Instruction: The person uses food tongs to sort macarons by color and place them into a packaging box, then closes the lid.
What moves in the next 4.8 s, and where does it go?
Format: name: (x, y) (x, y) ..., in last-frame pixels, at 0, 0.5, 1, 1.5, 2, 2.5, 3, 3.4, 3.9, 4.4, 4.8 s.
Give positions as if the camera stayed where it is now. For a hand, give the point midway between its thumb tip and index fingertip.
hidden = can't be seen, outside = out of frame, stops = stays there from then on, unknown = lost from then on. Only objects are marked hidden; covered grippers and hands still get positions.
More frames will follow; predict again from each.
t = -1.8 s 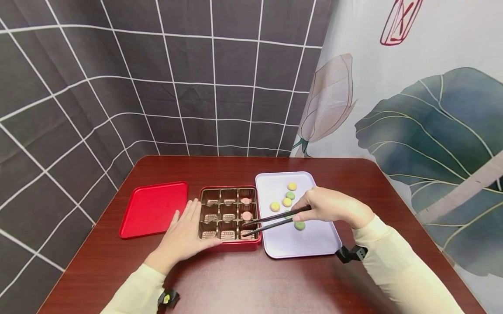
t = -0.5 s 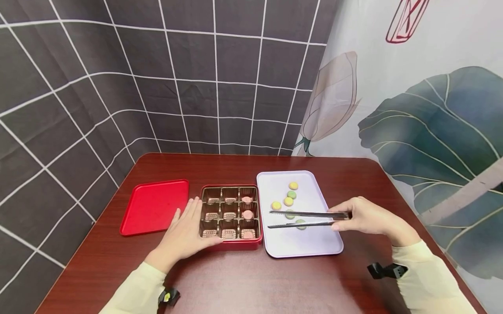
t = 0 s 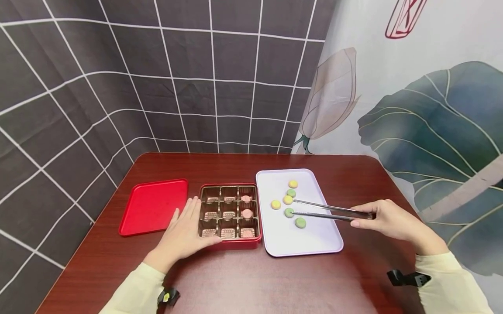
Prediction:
black food tongs: (330, 212) (329, 207) (326, 208) (322, 207) (318, 206) (318, 205) (316, 204) (309, 197) (289, 192) (269, 192) (259, 190)
yellow macaron: (288, 200) (288, 200) (288, 200) (288, 200) (288, 200) (287, 199) (285, 196) (276, 190) (257, 186) (236, 190) (229, 191)
right hand: (354, 222) (351, 218) (345, 218) (340, 217) (337, 216) (337, 215) (335, 213) (329, 207) (309, 201) (288, 199) (278, 195)

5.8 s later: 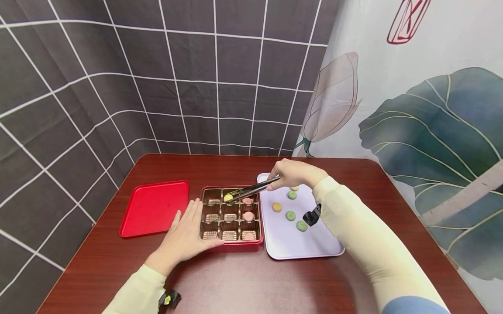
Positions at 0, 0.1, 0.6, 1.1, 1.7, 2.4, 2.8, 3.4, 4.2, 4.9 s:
black food tongs: (253, 189) (253, 189) (252, 188) (275, 181) (319, 184) (332, 196) (330, 197) (325, 195) stops
right hand: (271, 190) (270, 190) (272, 188) (296, 186) (337, 194) (350, 206) (348, 207) (343, 206) (339, 204) (340, 203)

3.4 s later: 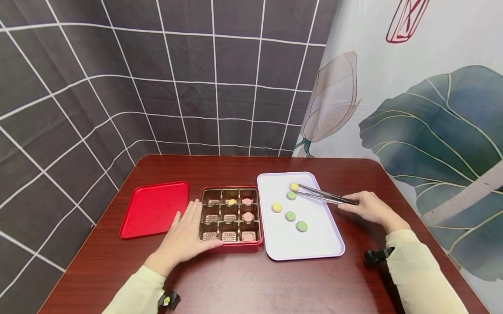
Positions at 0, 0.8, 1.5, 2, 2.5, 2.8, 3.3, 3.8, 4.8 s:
black food tongs: (325, 195) (323, 195) (323, 194) (322, 194) (315, 193) (305, 194) (287, 201) (269, 208) (256, 208)
yellow macaron: (294, 187) (294, 187) (294, 186) (294, 186) (285, 184) (274, 187) (252, 197) (234, 209) (226, 215)
right hand: (344, 206) (339, 204) (340, 204) (339, 204) (334, 203) (325, 204) (307, 209) (290, 215) (277, 213)

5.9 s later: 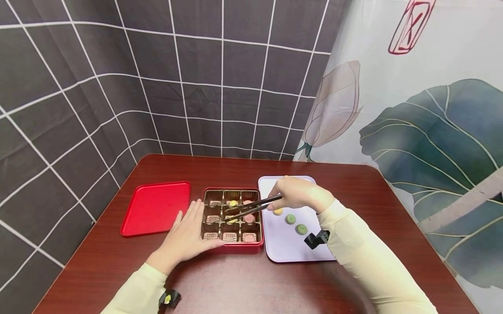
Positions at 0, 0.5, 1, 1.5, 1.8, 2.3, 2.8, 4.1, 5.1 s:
black food tongs: (254, 207) (264, 201) (295, 201) (312, 209) (312, 211) (312, 211) (312, 209) (313, 211) (293, 210)
yellow macaron: (277, 211) (277, 211) (277, 211) (277, 211) (277, 211) (278, 208) (282, 206) (283, 205) (258, 205)
right hand: (273, 210) (286, 206) (316, 208) (331, 218) (333, 220) (331, 220) (332, 219) (333, 221) (314, 219)

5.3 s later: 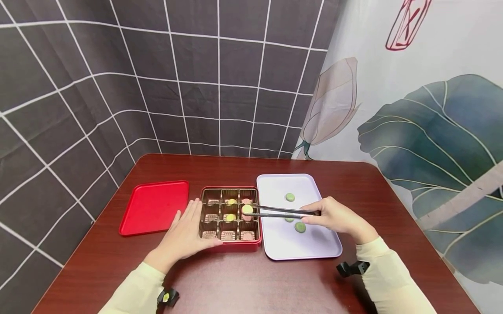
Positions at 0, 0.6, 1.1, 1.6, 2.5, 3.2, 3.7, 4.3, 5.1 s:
black food tongs: (282, 213) (264, 224) (259, 225) (258, 224) (262, 214) (310, 208) (329, 215) (340, 222) (339, 231)
yellow macaron: (247, 209) (229, 226) (225, 229) (224, 230) (228, 236) stops
right hand: (304, 220) (287, 231) (281, 230) (280, 230) (285, 219) (330, 218) (351, 227) (362, 234) (361, 244)

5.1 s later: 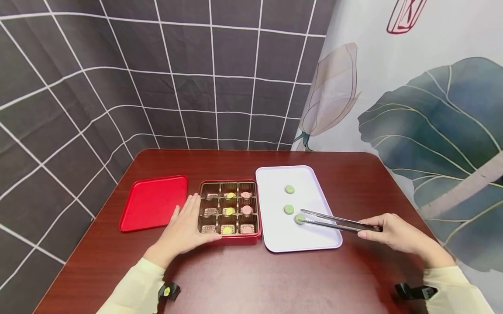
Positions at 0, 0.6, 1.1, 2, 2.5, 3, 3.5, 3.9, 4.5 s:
black food tongs: (339, 223) (338, 225) (337, 225) (331, 219) (315, 210) (293, 198) (273, 189) (260, 186) (243, 185)
green macaron: (299, 219) (299, 219) (300, 218) (296, 212) (280, 204) (260, 195) (240, 188) (227, 187) (214, 188)
right hand: (362, 236) (359, 237) (357, 237) (353, 230) (338, 220) (316, 207) (294, 195) (279, 191) (262, 189)

